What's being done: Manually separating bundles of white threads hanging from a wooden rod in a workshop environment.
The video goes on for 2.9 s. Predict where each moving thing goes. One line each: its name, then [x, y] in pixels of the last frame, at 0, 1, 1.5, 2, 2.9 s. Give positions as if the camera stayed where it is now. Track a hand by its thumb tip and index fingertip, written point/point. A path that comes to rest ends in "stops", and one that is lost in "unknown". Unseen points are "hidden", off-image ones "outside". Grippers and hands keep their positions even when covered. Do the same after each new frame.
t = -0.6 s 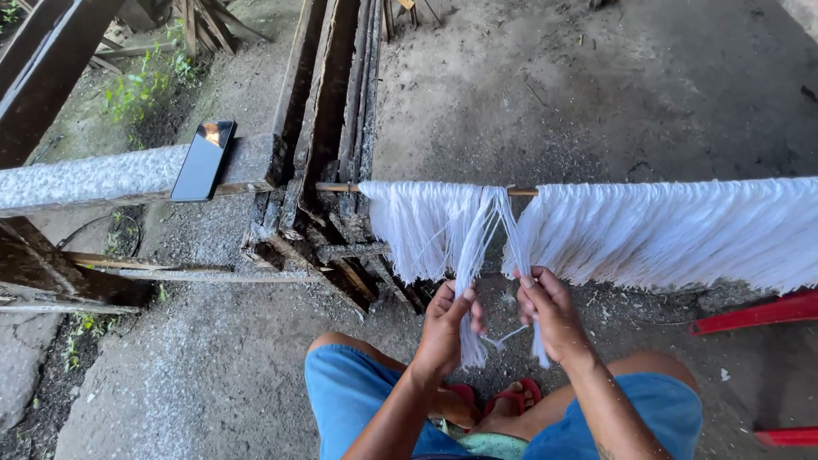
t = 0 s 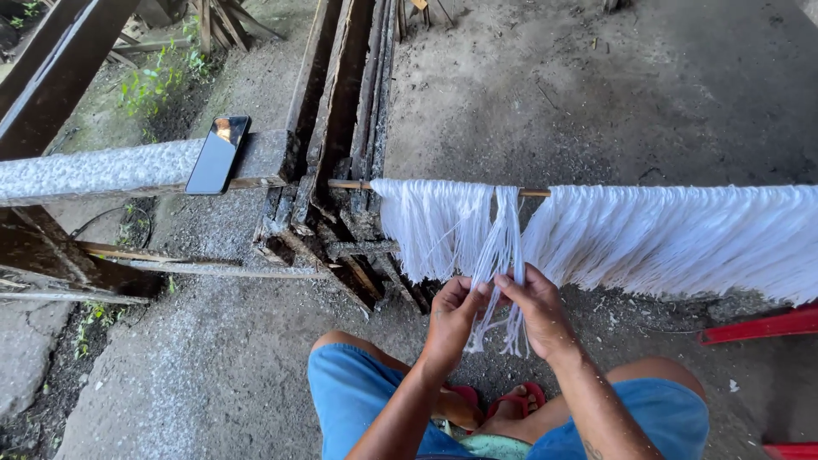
small bundle of white threads: [502, 259] [514, 256] [522, 258] [509, 267] [548, 241]
left hand: [485, 285]/[484, 292] [457, 285]/[457, 293] [455, 293]/[457, 302] [505, 349]/[507, 368] [548, 217]/[542, 214]
right hand: [496, 278]/[499, 278] [526, 283]/[518, 277] [532, 285]/[527, 289] [512, 269]/[498, 261] [505, 398]/[506, 402]

